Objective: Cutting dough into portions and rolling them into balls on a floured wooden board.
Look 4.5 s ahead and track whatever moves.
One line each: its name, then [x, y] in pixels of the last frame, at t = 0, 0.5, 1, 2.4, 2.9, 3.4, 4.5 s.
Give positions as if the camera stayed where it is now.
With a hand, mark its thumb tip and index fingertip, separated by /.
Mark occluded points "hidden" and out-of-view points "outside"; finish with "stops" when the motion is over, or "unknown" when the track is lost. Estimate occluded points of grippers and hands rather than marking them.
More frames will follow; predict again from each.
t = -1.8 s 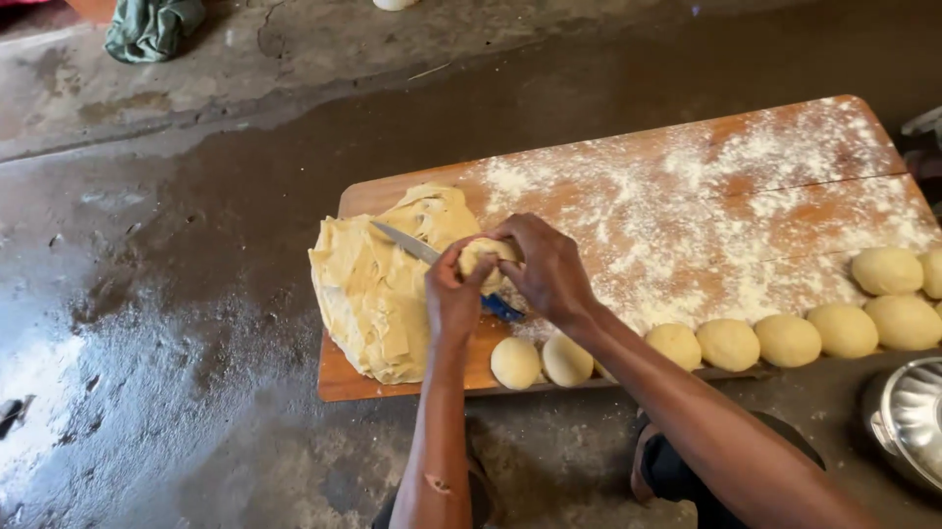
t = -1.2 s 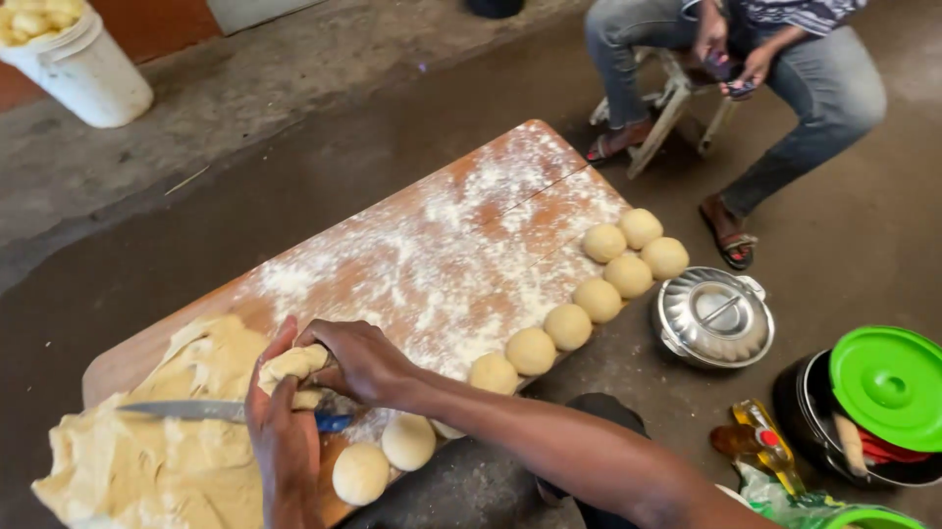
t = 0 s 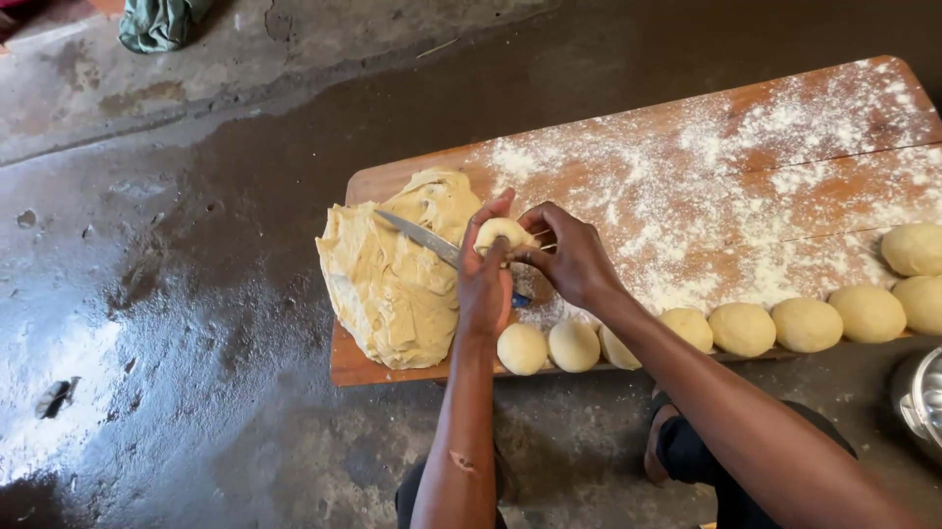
dough ball: [505, 238] [467, 242] [403, 252] [510, 239] [521, 235] [523, 234] [541, 233]
left hand: [505, 239]/[501, 207] [466, 248]/[461, 214] [414, 252]/[395, 228] [514, 234]/[508, 217] [526, 241]/[517, 211] [524, 236]/[516, 208] [541, 236]/[538, 201]
right hand: [506, 254]/[520, 229] [472, 257]/[479, 225] [501, 253]/[498, 241] [521, 250]/[525, 221] [523, 247]/[532, 228] [526, 249]/[531, 224] [549, 246]/[559, 217]

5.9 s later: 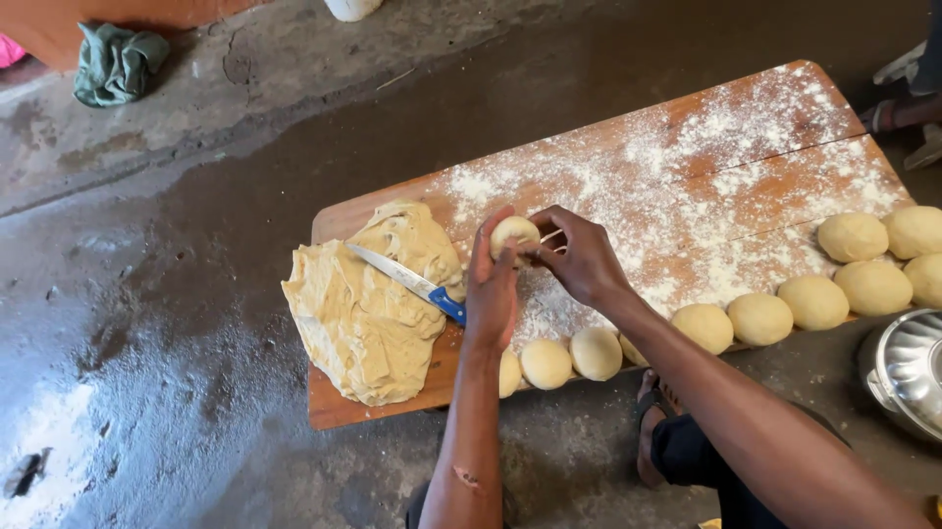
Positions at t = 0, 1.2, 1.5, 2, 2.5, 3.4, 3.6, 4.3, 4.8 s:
knife with blue handle: [414, 282] [414, 282] [414, 282] [414, 282] [414, 282] [414, 279] [377, 318] [391, 389] [350, 389]
dough ball: [515, 238] [521, 234] [549, 237] [770, 253] [781, 253] stops
left hand: [509, 241]/[506, 212] [512, 240]/[501, 220] [531, 255]/[518, 241] [764, 246]/[750, 225] [806, 249]/[775, 211] [404, 342]/[333, 359] [366, 354]/[341, 354] [372, 415]/[337, 384] [354, 418]/[340, 404]
right hand: [521, 248]/[525, 227] [520, 247]/[530, 214] [543, 221]/[553, 186] [613, 208]/[606, 189] [611, 202]/[600, 189] [443, 307]/[457, 299] [406, 344]/[428, 336] [432, 430]/[453, 406] [368, 413]/[394, 399]

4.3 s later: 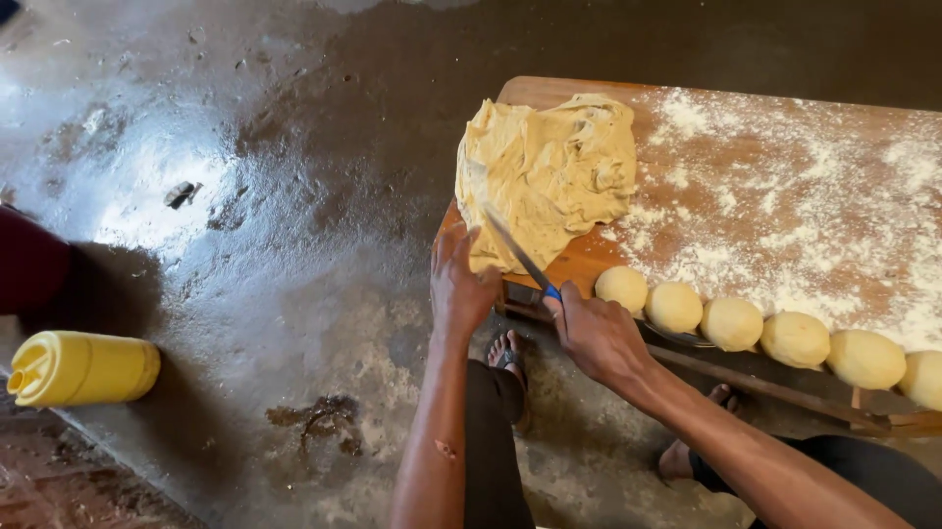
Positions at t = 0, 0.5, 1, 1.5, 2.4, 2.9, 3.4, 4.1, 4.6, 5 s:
knife with blue handle: [523, 259] [482, 243] [536, 186] [592, 180] stops
dough ball: [483, 253] [466, 262] [461, 226] [606, 183] [632, 191] [606, 188] [607, 187] [622, 184] [607, 181] [598, 197]
left hand: [494, 272]/[477, 232] [467, 271]/[459, 254] [469, 246]/[446, 211] [606, 212]/[595, 156] [641, 196]/[619, 170] [605, 204]/[630, 146] [603, 185]/[613, 141] [618, 191]/[627, 145] [602, 188]/[608, 149] [620, 198]/[610, 174]
right hand: [545, 309]/[564, 303] [491, 269]/[511, 273] [542, 241]/[559, 223] [613, 202]/[631, 179] [635, 190]/[652, 181] [616, 210]/[621, 177] [606, 212]/[633, 173] [616, 207]/[634, 174] [618, 200]/[640, 173] [617, 202]/[630, 191]

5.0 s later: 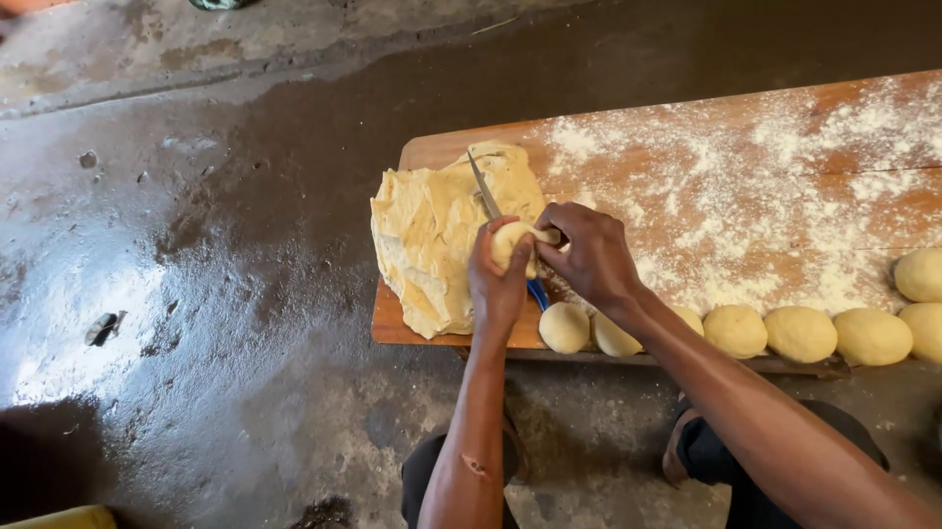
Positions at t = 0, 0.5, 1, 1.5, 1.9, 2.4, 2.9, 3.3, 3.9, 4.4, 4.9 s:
dough ball: [515, 244] [463, 228] [503, 237] [541, 235] [544, 226] [536, 226] [525, 231] [483, 228] [514, 235] [559, 227] [594, 224]
left hand: [535, 241]/[520, 220] [484, 236]/[470, 205] [506, 242]/[512, 212] [554, 239]/[540, 212] [551, 236]/[544, 200] [542, 227]/[533, 197] [541, 226]/[526, 204] [505, 230]/[486, 207] [513, 237]/[513, 210] [559, 226]/[549, 203] [594, 223]/[592, 194]
right hand: [535, 244]/[543, 231] [553, 226]/[536, 210] [539, 232]/[541, 224] [544, 243]/[549, 219] [550, 246]/[559, 219] [549, 245]/[557, 220] [541, 231]/[548, 221] [538, 229]/[528, 221] [532, 236]/[537, 226] [575, 242]/[579, 214] [608, 238]/[616, 211]

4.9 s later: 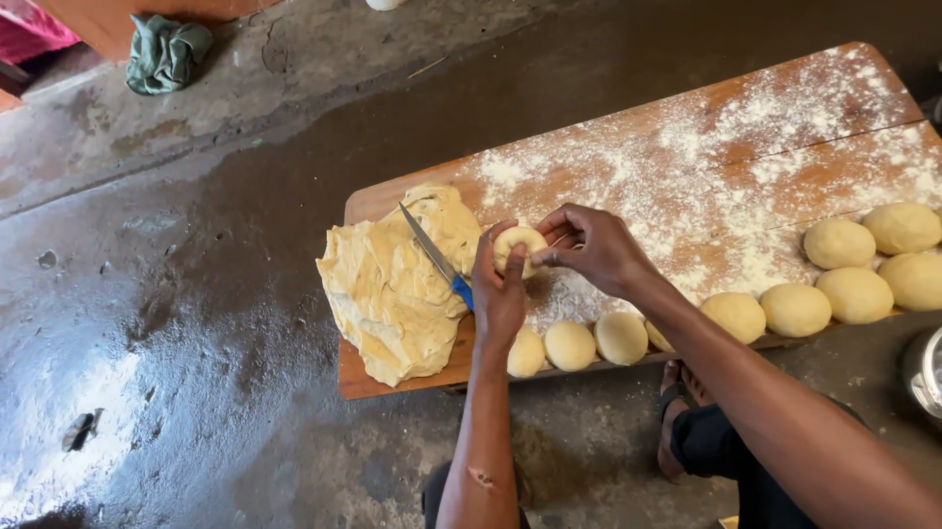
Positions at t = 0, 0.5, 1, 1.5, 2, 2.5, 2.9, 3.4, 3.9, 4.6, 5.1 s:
knife with blue handle: [446, 267] [446, 267] [446, 267] [446, 267] [446, 267] [446, 267] [455, 260] [400, 354] [442, 401] [437, 264] [437, 264]
dough ball: [518, 250] [501, 247] [561, 240] [754, 260] [782, 262] stops
small piece of dough: hidden hidden hidden hidden hidden hidden hidden [397, 374] [350, 390] [467, 269] [436, 277]
left hand: [521, 247]/[515, 221] [456, 232]/[488, 220] [551, 256]/[531, 233] [747, 261]/[729, 240] [773, 264]/[747, 237] [499, 306]/[496, 295] [457, 347]/[370, 346] [404, 373]/[389, 362] [355, 399]/[331, 393] [476, 289]/[455, 244] [433, 287]/[410, 236]
right hand: [538, 260]/[542, 232] [525, 270]/[534, 231] [557, 247]/[568, 187] [581, 248]/[578, 219] [580, 247]/[572, 231] [521, 265]/[523, 256] [454, 300]/[473, 286] [419, 377]/[426, 352] [456, 420]/[464, 391] [478, 276]/[466, 248] [456, 294]/[461, 249]

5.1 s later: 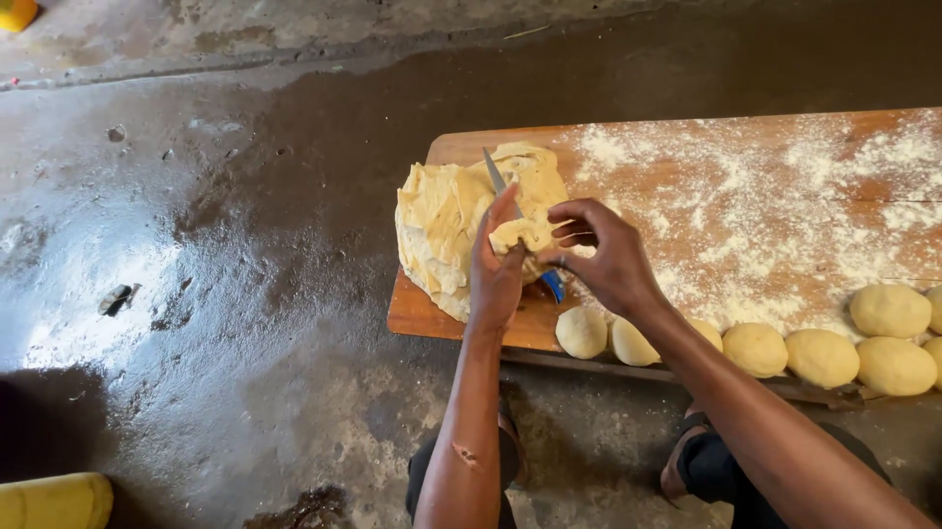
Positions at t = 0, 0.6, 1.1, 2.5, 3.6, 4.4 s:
small piece of dough: [523, 235] [516, 237] [523, 237] [534, 229] [488, 227] [531, 244]
left hand: [517, 244]/[510, 187] [515, 242]/[504, 199] [529, 238]/[532, 217] [536, 233]/[529, 204] [506, 236]/[485, 207] [536, 243]/[542, 225]
right hand: [539, 257]/[553, 214] [537, 257]/[542, 232] [536, 250]/[541, 232] [547, 242]/[562, 217] [561, 258]/[549, 249] [559, 255]/[563, 240]

